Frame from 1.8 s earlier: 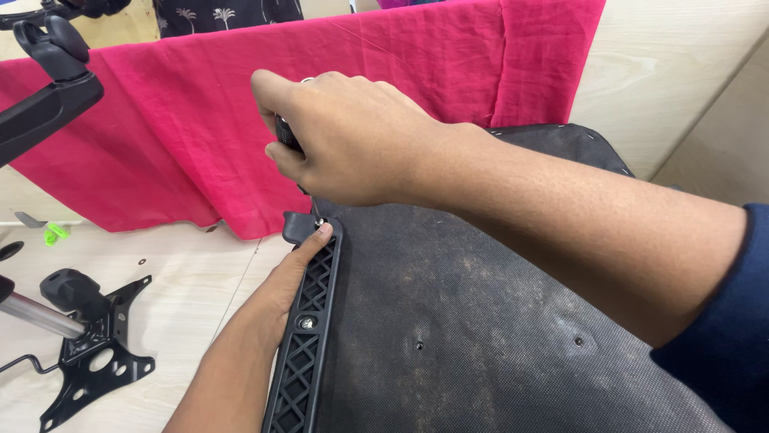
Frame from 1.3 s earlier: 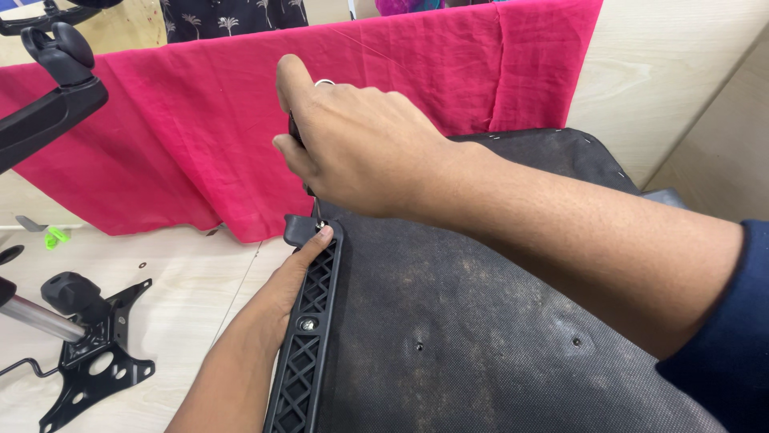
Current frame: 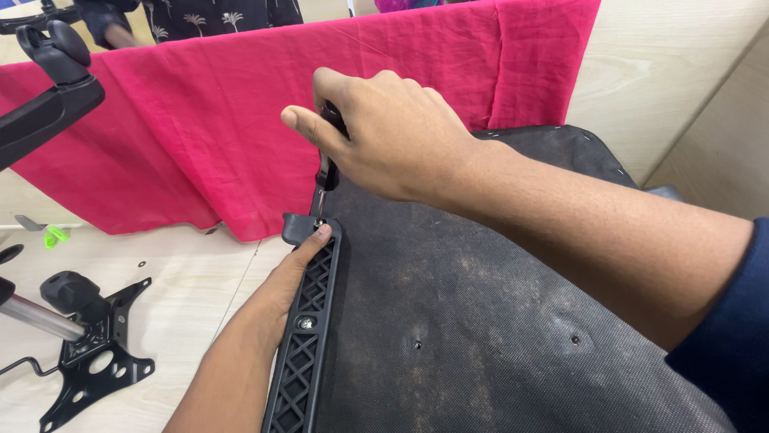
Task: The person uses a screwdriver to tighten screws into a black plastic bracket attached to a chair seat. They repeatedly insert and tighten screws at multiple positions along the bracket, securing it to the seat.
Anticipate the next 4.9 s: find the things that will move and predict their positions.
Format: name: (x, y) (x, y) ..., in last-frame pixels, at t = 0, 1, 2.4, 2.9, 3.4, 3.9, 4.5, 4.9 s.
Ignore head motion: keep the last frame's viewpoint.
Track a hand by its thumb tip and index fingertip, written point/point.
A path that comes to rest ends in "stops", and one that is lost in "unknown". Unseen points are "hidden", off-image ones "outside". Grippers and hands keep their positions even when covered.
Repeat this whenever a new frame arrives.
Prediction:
black-handled screwdriver: (329, 166) (357, 166) (420, 220) stops
left hand: (329, 225)/(345, 256) (317, 239)/(289, 272) (324, 223)/(310, 227) (321, 227)/(311, 227) (318, 229)/(314, 226) (325, 225)/(308, 234) (322, 226)/(309, 222) (323, 227)/(314, 231)
right hand: (305, 122)/(347, 128) (353, 132)/(384, 135) (446, 192)/(446, 210) stops

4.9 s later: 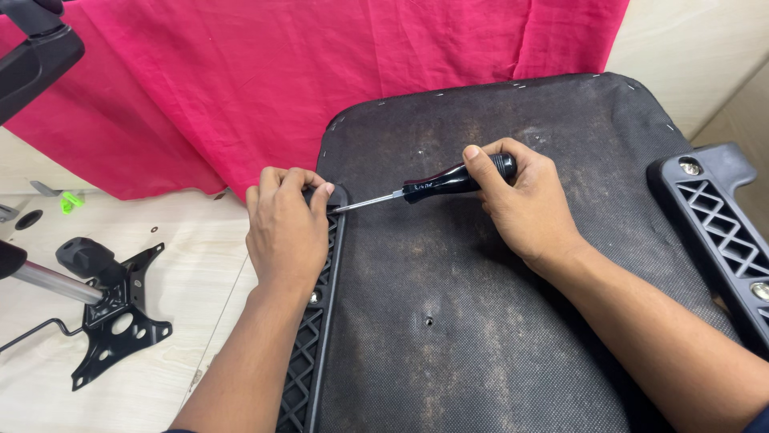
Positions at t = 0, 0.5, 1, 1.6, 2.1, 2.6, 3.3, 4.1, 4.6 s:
left hand: (329, 190)/(320, 194) (327, 184)/(315, 182) (333, 187)/(315, 195) (329, 184)/(309, 177) (326, 189)/(314, 176) (333, 185)/(319, 192) (332, 187)/(315, 179) (336, 182)/(316, 200) (328, 182)/(312, 203)

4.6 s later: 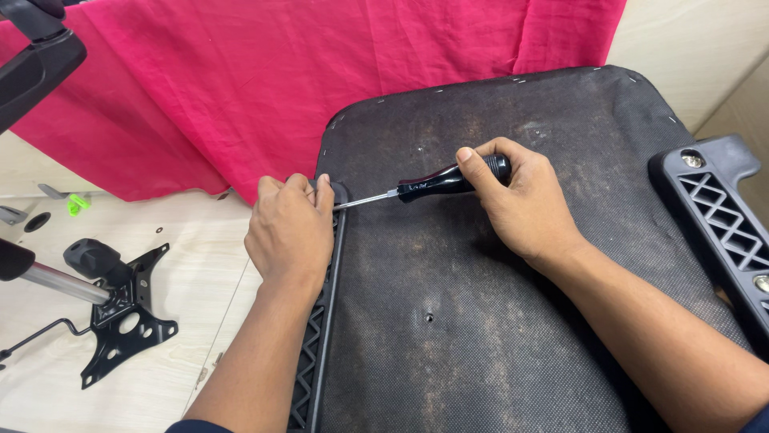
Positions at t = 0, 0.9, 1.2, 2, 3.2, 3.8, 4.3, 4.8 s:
black-handled screwdriver: (428, 184) (427, 186) (426, 187) (405, 205) (368, 238) (262, 258) (239, 295) (238, 296)
silver screw: hidden hidden hidden (297, 221) (289, 259) (270, 318) (257, 357) (247, 359)
left hand: (326, 182)/(310, 204) (331, 188)/(315, 189) (328, 182)/(313, 196) (299, 227)/(295, 245) (284, 260)/(290, 272) (272, 330)/(274, 349) (277, 364)/(271, 373) (258, 371)/(252, 374)
right hand: (462, 154)/(464, 176) (462, 154)/(464, 176) (458, 153)/(463, 176) (436, 187)/(437, 193) (385, 266)/(408, 238) (272, 290)/(307, 271) (238, 316)/(282, 303) (233, 315)/(278, 304)

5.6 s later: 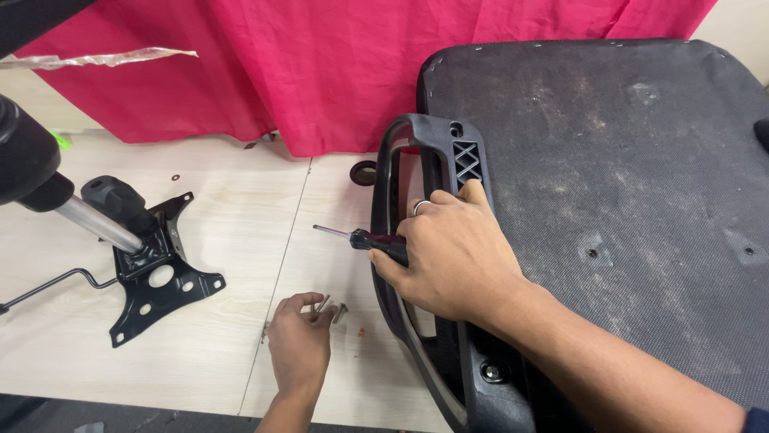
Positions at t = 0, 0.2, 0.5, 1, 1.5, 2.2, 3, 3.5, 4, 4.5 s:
black-handled screwdriver: (374, 242) (372, 244) (365, 235) (398, 210) (524, 139) (604, 89) (600, 97) (605, 87) (574, 91) (587, 80)
silver screw: (324, 303) (320, 304) (327, 293) (340, 272) (340, 272) hidden hidden hidden hidden hidden
left hand: (331, 309)/(320, 304) (332, 311)/(324, 302) (345, 298)/(344, 291) (412, 245)/(427, 257) (429, 233)/(473, 256) (475, 222)/(457, 257) (498, 238)/(451, 266) (488, 234)/(436, 270) (481, 236)/(444, 274) (490, 216)/(454, 255)
right hand: (377, 259)/(417, 256) (377, 260)/(417, 258) (375, 255)/(403, 247) (411, 217)/(424, 207) (547, 103)/(530, 75) (575, 71)/outside (561, 77)/outside (557, 82)/outside (543, 79)/outside (559, 55)/outside

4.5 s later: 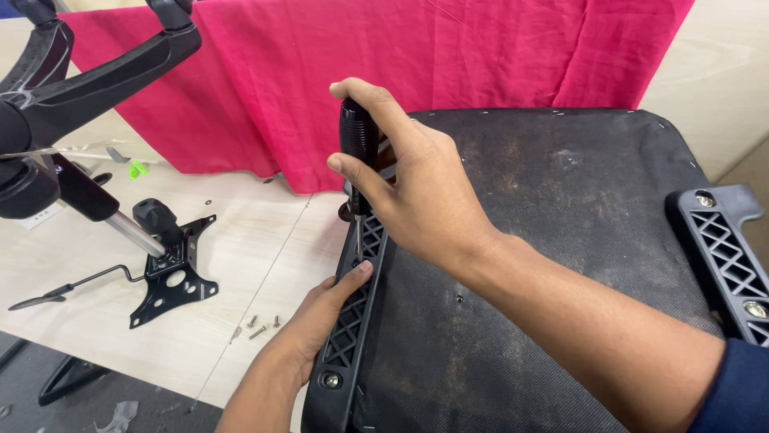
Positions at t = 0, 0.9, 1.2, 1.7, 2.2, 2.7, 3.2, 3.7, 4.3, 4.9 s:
black-handled screwdriver: (358, 177) (369, 190) (381, 204) (363, 199) (357, 190) (347, 188) (348, 195) (327, 212) (355, 198) (366, 193)
left hand: (371, 260)/(368, 289) (374, 269)/(381, 301) (374, 268)/(380, 311) (379, 267)/(380, 300) (373, 267)/(386, 302) (370, 267)/(383, 301) (375, 275)/(386, 310) (369, 280)/(383, 305) (373, 277)/(386, 305) (372, 273)/(385, 305)
right hand: (332, 162)/(336, 84) (352, 165)/(339, 114) (353, 172)/(334, 117) (332, 175)/(317, 133) (321, 162)/(318, 115) (315, 156)/(312, 117) (314, 159)/(306, 120) (272, 176)/(266, 132) (331, 135)/(320, 116) (351, 146)/(334, 117)

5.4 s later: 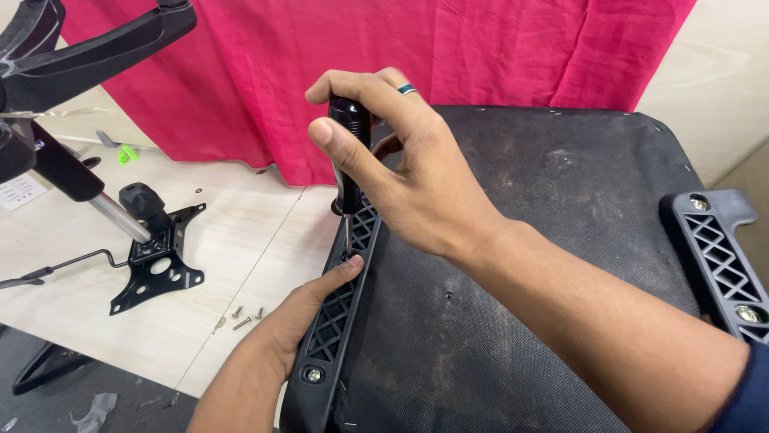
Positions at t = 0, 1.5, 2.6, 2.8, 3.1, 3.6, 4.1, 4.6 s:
right hand: (324, 139)/(316, 104) (305, 120)/(282, 71) (325, 133)/(319, 95) (320, 114)/(308, 63) (330, 130)/(310, 94) (325, 133)/(312, 93) (310, 143)/(308, 98) (282, 141)/(294, 87)

